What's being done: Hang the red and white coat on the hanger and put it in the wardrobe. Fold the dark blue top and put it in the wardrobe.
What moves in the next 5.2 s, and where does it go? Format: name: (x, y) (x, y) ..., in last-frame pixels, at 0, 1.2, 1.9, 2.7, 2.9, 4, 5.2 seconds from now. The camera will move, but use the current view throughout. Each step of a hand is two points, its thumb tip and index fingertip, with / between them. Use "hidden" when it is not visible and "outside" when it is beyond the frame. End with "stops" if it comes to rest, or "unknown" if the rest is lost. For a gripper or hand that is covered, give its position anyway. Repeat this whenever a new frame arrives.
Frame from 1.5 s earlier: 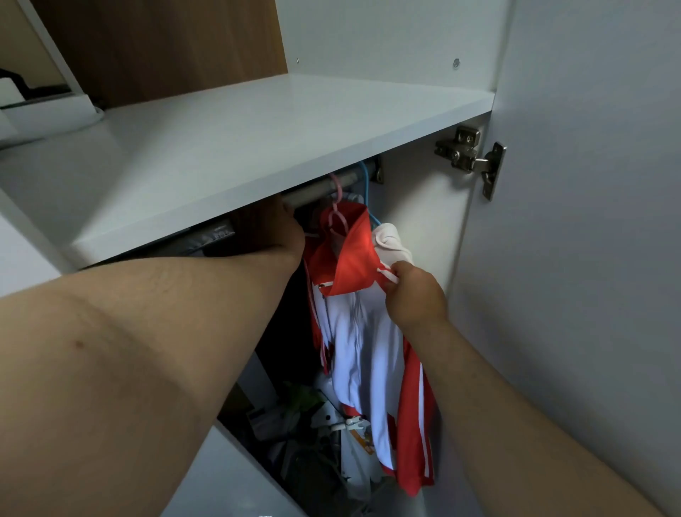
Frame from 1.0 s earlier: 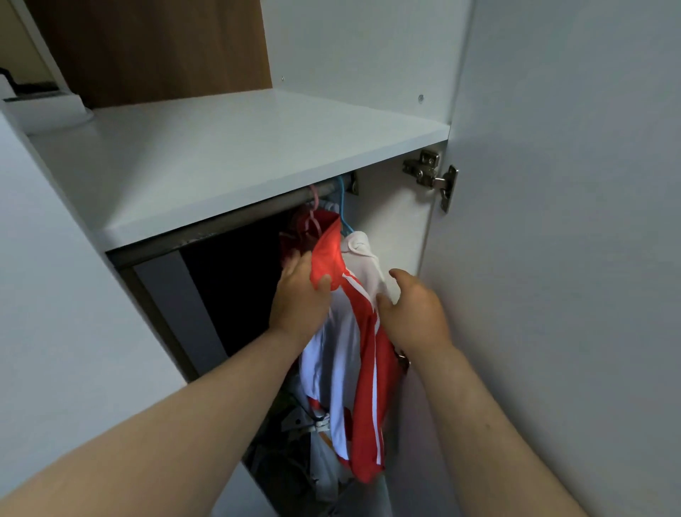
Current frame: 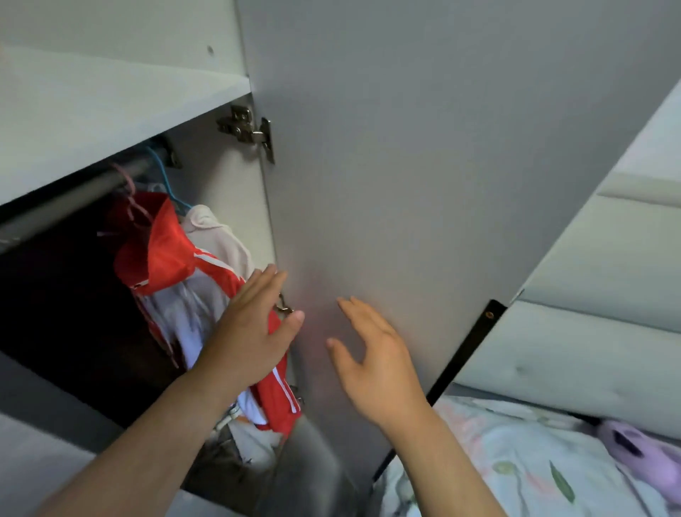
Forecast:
left hand: (300, 311)/(284, 270) (579, 505)/(600, 462) outside unknown
right hand: (329, 340)/(338, 295) outside outside unknown

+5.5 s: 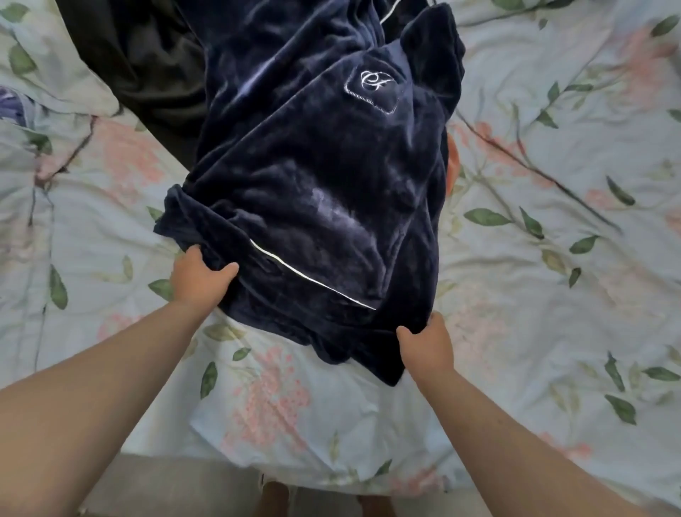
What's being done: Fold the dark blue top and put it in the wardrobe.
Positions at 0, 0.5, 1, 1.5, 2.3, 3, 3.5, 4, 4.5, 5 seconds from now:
dark blue velvet top: (325, 187) (323, 178) (341, 180) (333, 215) (381, 227) (360, 252) (340, 281) (442, 269) (511, 350) outside
left hand: (236, 263)/(213, 255) (241, 249)/(245, 260) (231, 245)/(221, 239) (20, 272)/(31, 248) outside outside outside (158, 438)/(168, 442) outside unknown
right hand: (401, 331)/(409, 326) (452, 311)/(434, 313) (503, 329)/(478, 339) outside/(660, 331) unknown

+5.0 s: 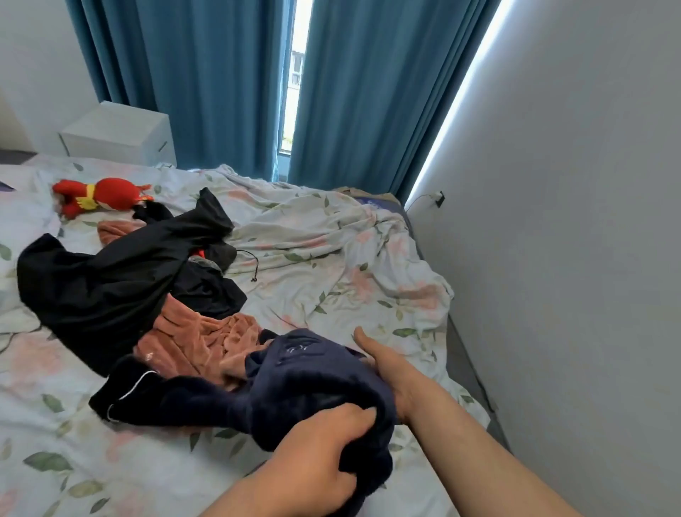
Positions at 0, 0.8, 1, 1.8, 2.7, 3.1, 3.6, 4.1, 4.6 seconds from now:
dark blue velvet top: (303, 394) (497, 372) (559, 366) (507, 279) (498, 254) (516, 205) (602, 174) outside (675, 167)

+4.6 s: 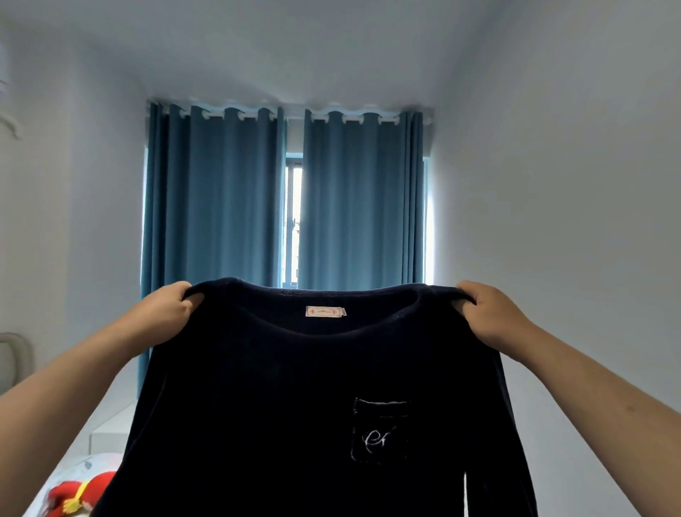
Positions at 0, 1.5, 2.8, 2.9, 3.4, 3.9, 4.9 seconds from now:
dark blue velvet top: (314, 416) outside outside outside outside outside outside
left hand: (203, 294)/(200, 309) outside outside outside outside outside outside
right hand: (457, 298)/(452, 312) outside outside outside outside outside outside

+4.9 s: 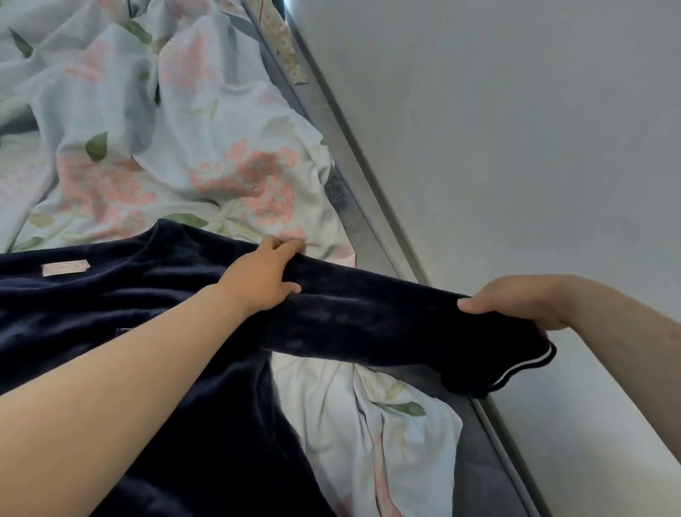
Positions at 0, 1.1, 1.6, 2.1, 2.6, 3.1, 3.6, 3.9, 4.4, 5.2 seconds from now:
dark blue velvet top: (160, 373) (32, 375) (29, 401) (35, 410) (6, 410) (9, 418) outside outside outside outside
left hand: (300, 284)/(302, 248) (238, 264)/(242, 242) outside outside outside outside outside outside outside unknown
right hand: (458, 309)/(469, 331) (221, 213)/(205, 245) (210, 272)/(212, 242) (75, 322)/(83, 272) outside outside outside outside outside outside

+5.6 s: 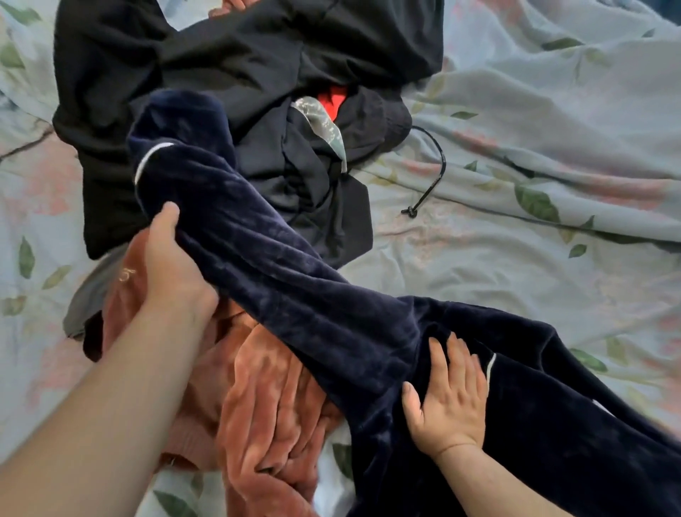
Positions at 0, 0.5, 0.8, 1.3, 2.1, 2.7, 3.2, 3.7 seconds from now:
dark blue velvet top: (484, 421) (470, 396) (464, 396) (436, 395) (410, 389) (484, 509) outside outside
left hand: (188, 202)/(210, 194) (306, 231)/(280, 234) (215, 272)/(223, 264) (246, 282)/(247, 291) (279, 298)/(263, 308) (271, 267)/(295, 283) (574, 393)/(610, 424) (511, 469)/(509, 411)
right hand: (406, 381)/(436, 343) (406, 382)/(436, 342) (405, 381)/(436, 341) (338, 299)/(359, 280) (263, 232)/(278, 236) (356, 160)/(336, 181) outside outside

